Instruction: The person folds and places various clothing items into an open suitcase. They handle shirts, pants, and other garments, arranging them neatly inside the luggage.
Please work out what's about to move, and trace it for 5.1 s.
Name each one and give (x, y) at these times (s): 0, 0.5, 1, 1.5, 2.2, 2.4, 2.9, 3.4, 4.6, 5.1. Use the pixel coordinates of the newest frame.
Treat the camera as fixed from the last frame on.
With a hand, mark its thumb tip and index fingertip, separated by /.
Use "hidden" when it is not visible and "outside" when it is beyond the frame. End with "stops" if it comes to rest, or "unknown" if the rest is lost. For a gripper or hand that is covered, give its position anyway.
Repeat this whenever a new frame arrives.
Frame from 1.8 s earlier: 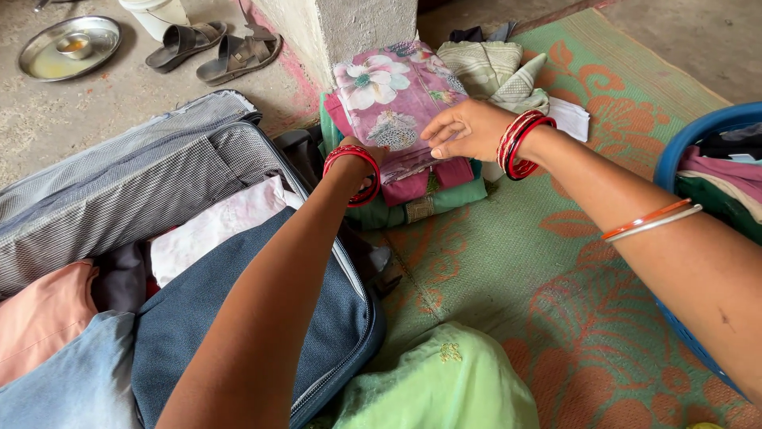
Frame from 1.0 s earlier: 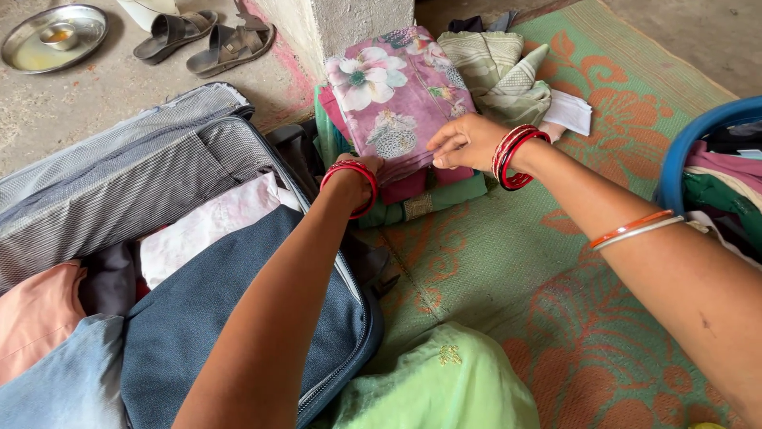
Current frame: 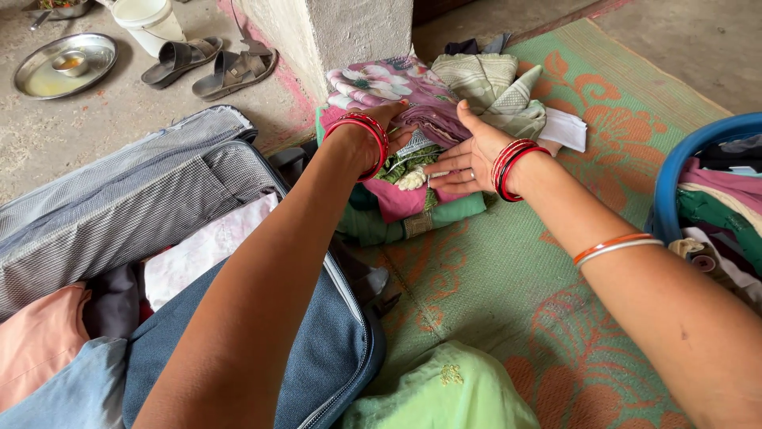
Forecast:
folded pink floral cloth: (399, 95) (416, 100) (430, 88) (437, 61) (452, 108) (464, 133) (437, 114) (422, 115) (338, 122) (300, 164)
left hand: (405, 102)/(406, 111) (424, 127)/(423, 135) (417, 170)/(419, 154) (339, 90)/(374, 85) (367, 93)/(381, 110) (375, 131)/(349, 102) (357, 112)/(337, 55) (322, 134)/(292, 38) (198, 95)/(184, 88) (174, 135)/(156, 147)
right hand: (462, 100)/(438, 163) (458, 80)/(454, 98) (462, 57)/(465, 58) (511, 14)/(511, 23) (525, 61)/(531, 54) (527, 65)/(530, 73) (529, 86)/(517, 25) (509, 115)/(502, 31) (436, 52)/(433, 59) (378, 83)/(374, 103)

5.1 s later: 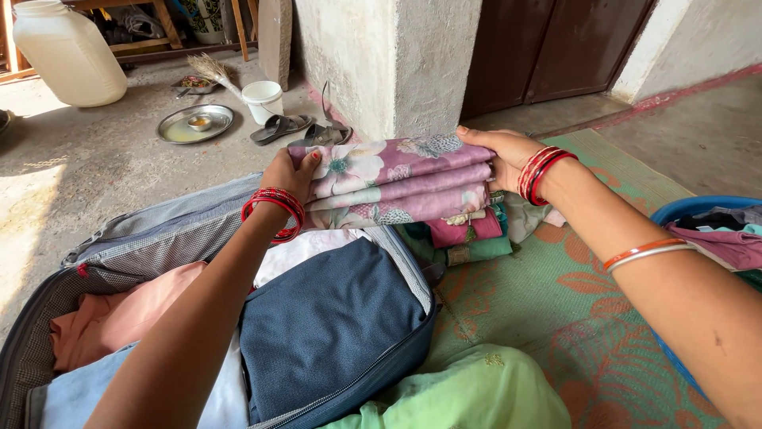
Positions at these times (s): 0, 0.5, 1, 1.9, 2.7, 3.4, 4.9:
folded pink floral cloth: (395, 179) (382, 197) (359, 200) (309, 213) (294, 233) (302, 239) (307, 238)
left hand: (317, 154)/(296, 163) (300, 161)/(306, 197) (304, 201)/(301, 210) (263, 232)/(250, 229) (259, 255)/(241, 258) (273, 263)/(238, 244) (308, 270)/(323, 240)
right hand: (460, 129)/(451, 144) (441, 171)/(441, 147) (420, 166)/(418, 160) (362, 200)/(358, 191) (346, 219)/(336, 209) (356, 223)/(343, 213) (363, 230)/(346, 220)

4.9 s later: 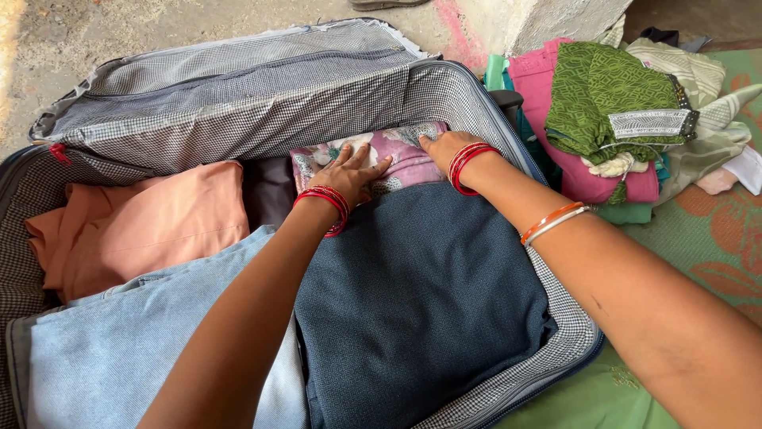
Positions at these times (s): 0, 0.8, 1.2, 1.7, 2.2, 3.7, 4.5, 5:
folded pink floral cloth: (375, 158) (373, 162) (374, 164) (371, 166) (377, 171) (329, 181) stops
left hand: (368, 199)/(391, 163) (332, 208)/(365, 165) (358, 204)/(362, 170) (317, 219)/(345, 176) (309, 214)/(341, 176) (558, 225)/(535, 207) (685, 218)/(669, 195) (690, 201)/(678, 185)
right hand: (446, 158)/(422, 137) (438, 166)/(419, 147) (439, 176)/(418, 149) (447, 174)/(441, 156) (458, 174)/(441, 157) (628, 222)/(602, 206) outside outside

